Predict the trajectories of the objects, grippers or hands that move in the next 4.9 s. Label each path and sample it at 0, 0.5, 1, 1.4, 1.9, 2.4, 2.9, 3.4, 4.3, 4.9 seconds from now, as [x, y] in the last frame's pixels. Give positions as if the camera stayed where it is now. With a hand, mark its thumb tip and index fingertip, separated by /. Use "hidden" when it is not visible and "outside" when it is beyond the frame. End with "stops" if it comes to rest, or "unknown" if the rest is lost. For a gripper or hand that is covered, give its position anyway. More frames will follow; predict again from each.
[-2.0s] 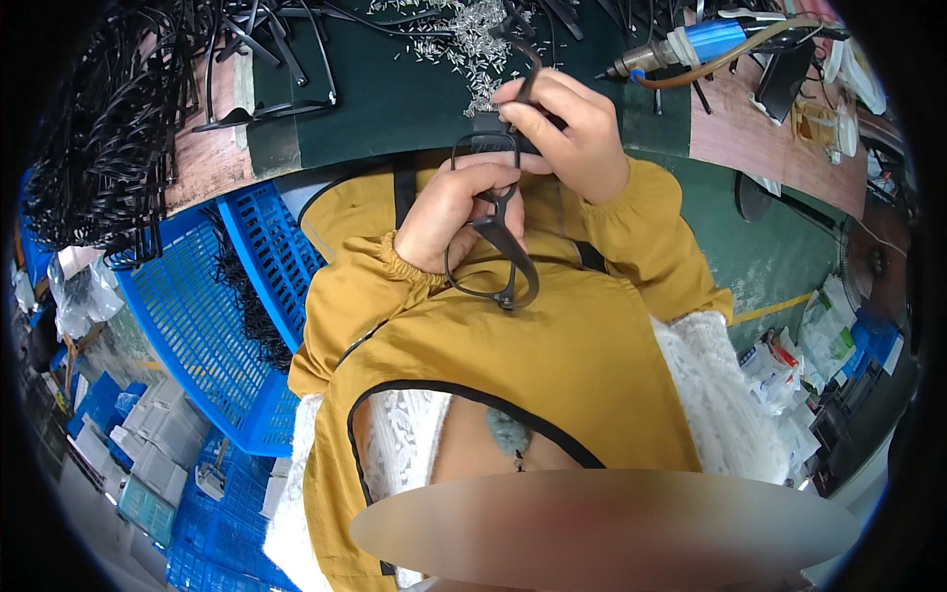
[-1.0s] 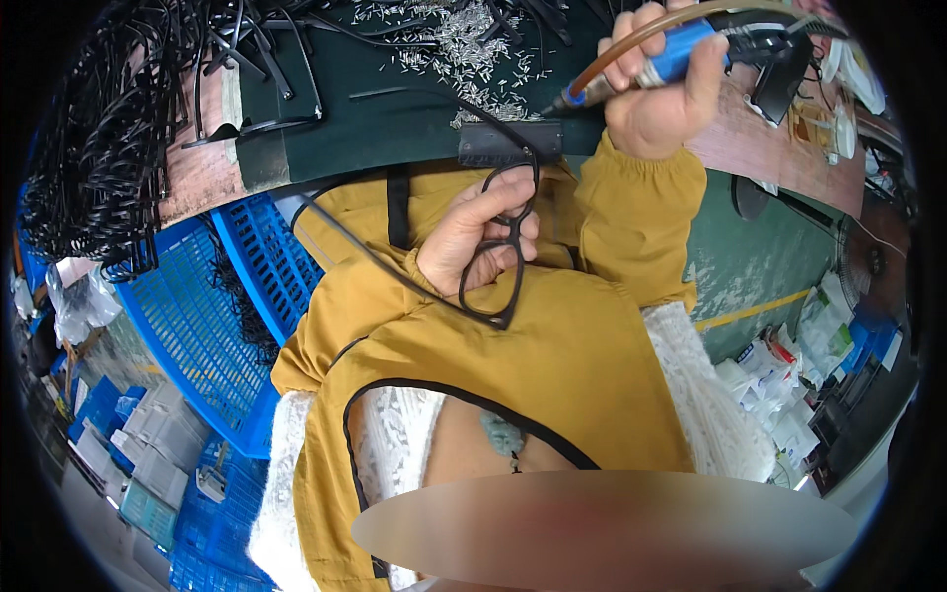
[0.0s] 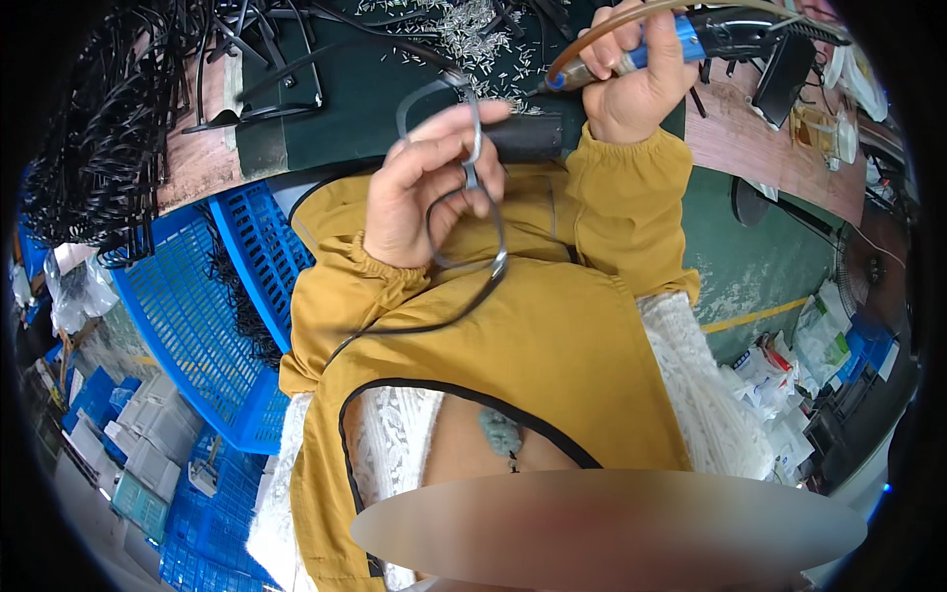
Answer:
black eyeglass frame: [471, 175] [467, 217] [467, 224] [466, 228] [417, 209] [245, 110] stops
blue and black electric screwdriver: [673, 41] [659, 63] [630, 41] [600, 37] [649, 52] [708, 47] [727, 67] stops
black eyeglass frame: hidden hidden hidden hidden hidden hidden hidden hidden [441, 165] [469, 202]
left hand: [459, 133]/[501, 107] [489, 191]/[507, 178] [491, 191]/[500, 184] [487, 190]/[494, 186] [425, 187]/[421, 173] [202, 139]/[141, 143] outside outside [473, 172]/[429, 124] [513, 208]/[472, 165]
right hand: [708, 5]/outside [657, 29]/[638, 3] [643, 23]/outside [641, 29]/[631, 6] [682, 25]/[655, 28] [739, 42]/[709, 10] [681, 26]/[694, 8] [708, 50]/[706, 33] [539, 96]/[541, 86] [511, 103]/[518, 100]

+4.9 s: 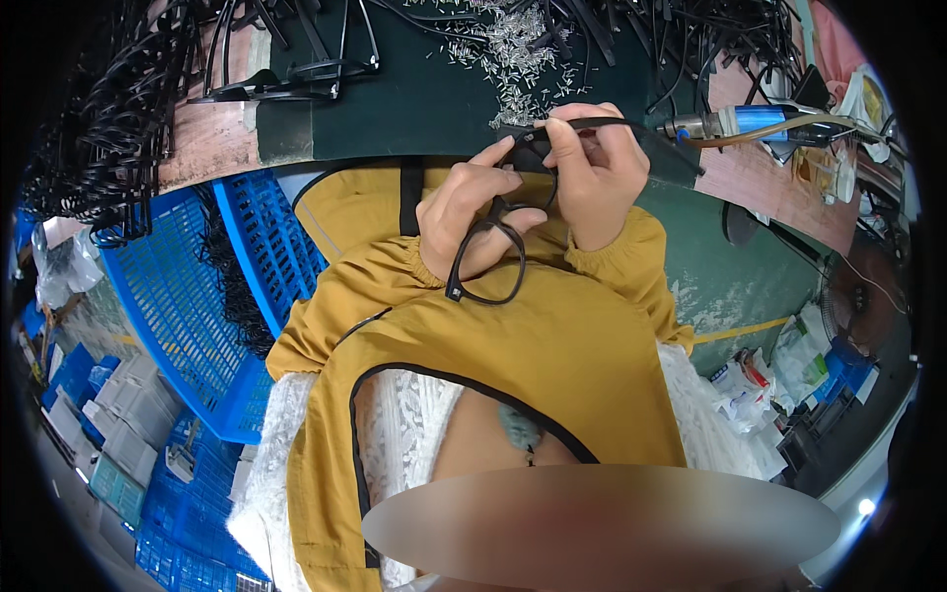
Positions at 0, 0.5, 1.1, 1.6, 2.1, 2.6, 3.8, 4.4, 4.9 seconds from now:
blue and black electric screwdriver: [755, 121] [755, 121] [755, 121] [755, 121] [755, 121] [755, 121] [707, 73] [700, 151] [693, 129]
black eyeglass frame: [500, 210] [412, 158] [412, 165] [519, 224] [519, 222] [522, 224] [528, 244] stops
black eyeglass temple arm: [595, 123] [543, 197] [542, 214] [546, 244] [531, 230] [535, 234] [522, 250] [507, 252] [513, 250]
black eyeglass temple arm: hidden hidden hidden [618, 135] [596, 98] [593, 104] [470, 84] [462, 100] [463, 90]
left hand: [540, 220]/[509, 175] [395, 113]/[421, 91] [374, 109]/[438, 103] [535, 185]/[567, 205] [534, 188]/[563, 189] [533, 185]/[563, 187] [537, 176]/[554, 184] [551, 185]/[559, 186] [548, 186]/[557, 192]
right hand: [552, 118]/[558, 115] [473, 45]/[476, 21] outside [579, 133]/[583, 121] [560, 119]/[562, 107] [559, 121]/[560, 111] [766, 50]/[728, 24] [745, 179]/[699, 104] [725, 126]/[681, 101]

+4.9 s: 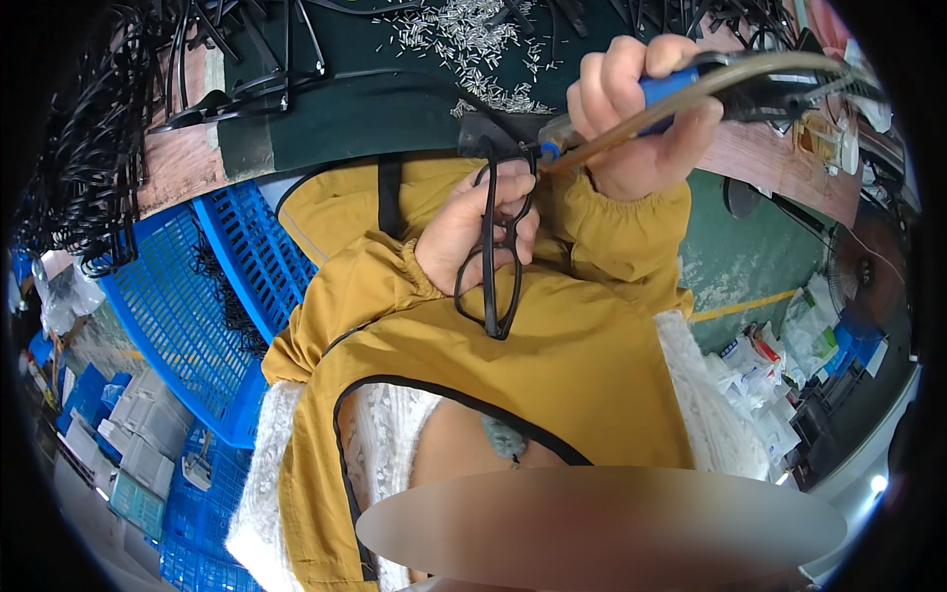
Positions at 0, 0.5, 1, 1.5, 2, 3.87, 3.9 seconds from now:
blue and black electric screwdriver: [673, 98] [697, 53] [666, 59] [621, 45] [641, 61] [760, 79] [755, 79]
black eyeglass frame: [507, 237] [448, 131] [486, 231] [473, 232] [494, 232] [184, 285] [177, 272]
black eyeglass temple arm: [488, 244] [580, 213] [582, 191] [578, 192] [583, 196] hidden hidden
black eyeglass temple arm: [422, 80] [486, 199] [554, 346] [542, 349] [561, 337] hidden hidden
left hand: [520, 173]/[534, 178] [474, 160]/[466, 81] [495, 198]/[518, 171] [479, 203]/[508, 174] [500, 207]/[528, 169] [203, 255]/[169, 251] [199, 240]/[165, 238]
right hand: [709, 91]/[655, 67] [760, 24]/outside [727, 23]/outside outside [701, 10]/outside [788, 70]/[767, 43] [784, 67]/[761, 41]

